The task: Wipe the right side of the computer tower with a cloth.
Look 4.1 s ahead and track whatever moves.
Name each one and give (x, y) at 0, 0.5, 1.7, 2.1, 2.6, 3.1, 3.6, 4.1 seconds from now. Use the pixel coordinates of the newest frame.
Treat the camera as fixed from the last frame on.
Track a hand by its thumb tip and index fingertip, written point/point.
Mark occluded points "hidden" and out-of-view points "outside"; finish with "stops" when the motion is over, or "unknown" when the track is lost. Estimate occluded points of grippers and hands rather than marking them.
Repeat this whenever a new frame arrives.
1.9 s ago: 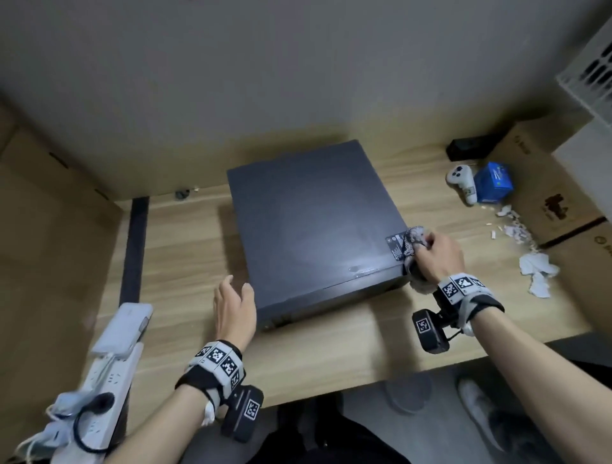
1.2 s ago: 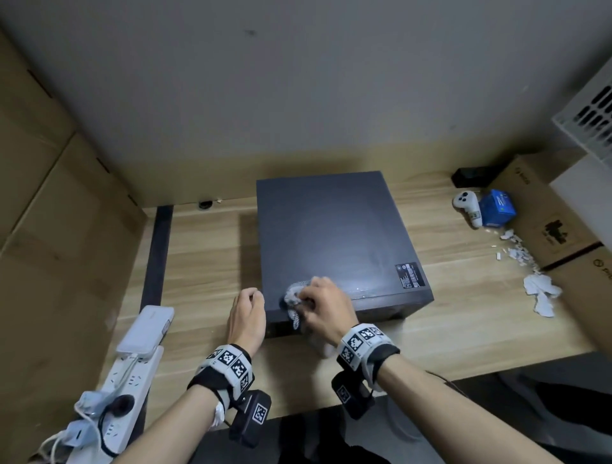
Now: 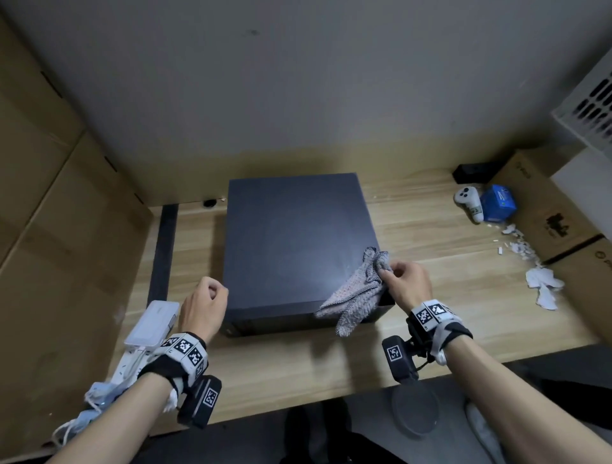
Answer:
grey cleaning cloth: (359, 292) (403, 251) (359, 171) (358, 236) (357, 255) (347, 249) (345, 253) (347, 249)
left hand: (220, 290)/(223, 292) (355, 250)/(360, 245) (330, 154)/(326, 170) (323, 244)/(309, 259) (349, 271)/(341, 258) (315, 249)/(311, 241) (323, 266)/(290, 239) (315, 262)/(296, 239)
right hand: (379, 272)/(380, 275) (417, 211)/(412, 210) (390, 138)/(383, 145) (375, 215)/(381, 229) (378, 247)/(382, 247) (365, 221)/(366, 221) (368, 233)/(374, 244) (372, 235)/(373, 231)

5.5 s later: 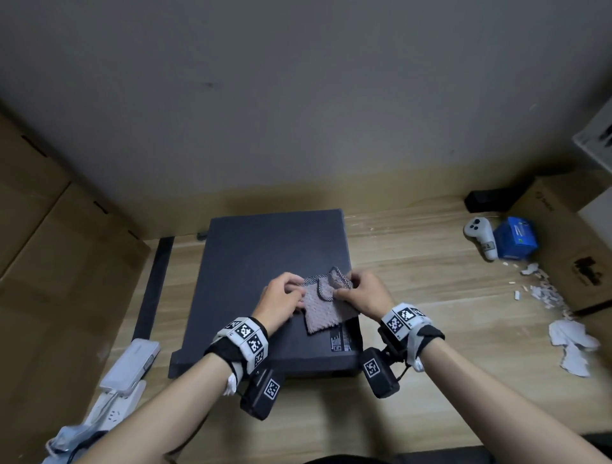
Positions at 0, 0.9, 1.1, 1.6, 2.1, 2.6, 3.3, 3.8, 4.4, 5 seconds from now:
grey cleaning cloth: (325, 302) (360, 311) (359, 326) (362, 333) (377, 342) (373, 353) (371, 350) (391, 335) (369, 366) (360, 336)
left hand: (295, 291)/(305, 283) (353, 337)/(355, 267) stops
right hand: (331, 296)/(338, 291) (361, 327)/(358, 319) (358, 340)/(356, 333) (356, 341)/(358, 324) (374, 343)/(379, 336) (364, 347)/(382, 340) (372, 344)/(391, 355) (391, 330)/(387, 328) (364, 358)/(370, 361) (368, 352)/(360, 334)

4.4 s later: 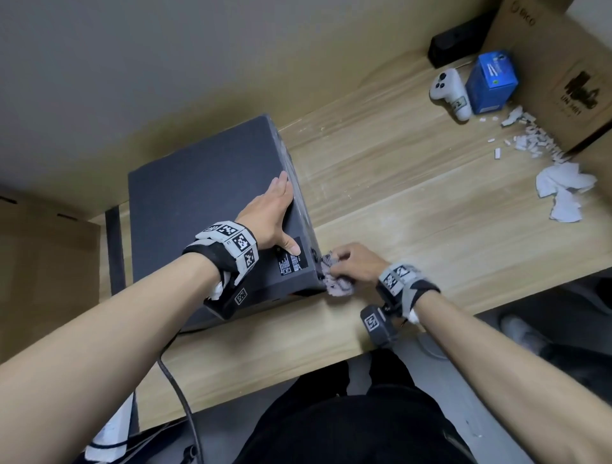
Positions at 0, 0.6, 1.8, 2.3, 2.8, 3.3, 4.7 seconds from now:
grey cleaning cloth: (335, 276) (326, 250) (345, 271) (335, 275) (332, 268) (335, 289) (321, 245)
right hand: (329, 271)/(335, 272) (337, 263)/(326, 248) (358, 269)/(346, 263) (342, 267)/(340, 278) (340, 267)/(352, 265) (325, 283)/(338, 286) (321, 235)/(314, 229)

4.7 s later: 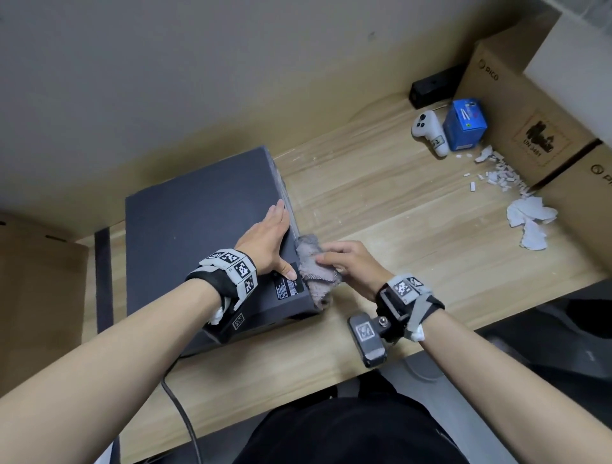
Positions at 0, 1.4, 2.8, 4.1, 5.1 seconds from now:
grey cleaning cloth: (317, 271) (303, 239) (283, 178) (280, 213) (274, 162)
left hand: (296, 280)/(285, 207) (297, 280)/(285, 207) (288, 243)/(276, 213) (256, 208)/(256, 179) (284, 181)/(264, 139)
right hand: (317, 261)/(310, 256) (303, 260)/(295, 244) (279, 180)/(278, 183) (294, 230)/(285, 217) (278, 154)/(265, 155)

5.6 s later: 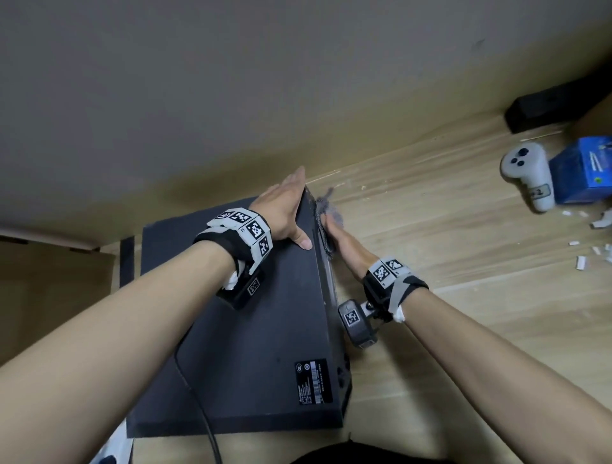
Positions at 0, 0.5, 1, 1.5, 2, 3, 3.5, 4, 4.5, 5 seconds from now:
grey cleaning cloth: (326, 218) (322, 210) (326, 213) (337, 274) (325, 216) (341, 318) (330, 254) (336, 274) (340, 320) (326, 242)
left hand: (310, 248)/(299, 167) (311, 247)/(301, 172) (310, 246)/(302, 172) (309, 246)/(301, 172) (310, 247)/(301, 172) (312, 280)/(294, 195) (313, 288)/(300, 203) stops
right hand: (322, 208)/(323, 205) (320, 213)/(317, 211) (326, 205)/(322, 209) (340, 264)/(333, 265) (323, 203)/(311, 207) (349, 307)/(336, 311) (328, 240)/(312, 247) (333, 259)/(325, 266) (346, 314)/(332, 312) (326, 226)/(309, 233)

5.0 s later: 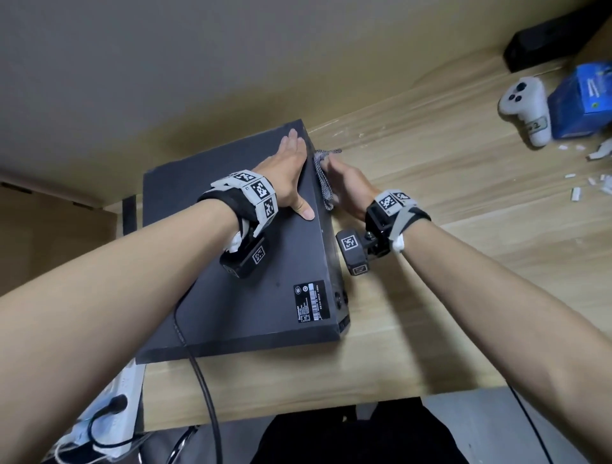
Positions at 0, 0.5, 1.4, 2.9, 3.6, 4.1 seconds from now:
grey cleaning cloth: (324, 178) (348, 270) (337, 231) (259, 134) (139, 174) (213, 146)
left hand: (310, 219)/(295, 137) (312, 218)/(297, 136) (313, 218)/(298, 136) (140, 220)/(154, 220) (131, 226)/(143, 218) (130, 248)/(142, 239)
right hand: (324, 159)/(307, 172) (352, 263)/(336, 271) (337, 222)/(328, 228) (237, 151)/(274, 155) (131, 189)/(142, 174) (202, 159)/(211, 148)

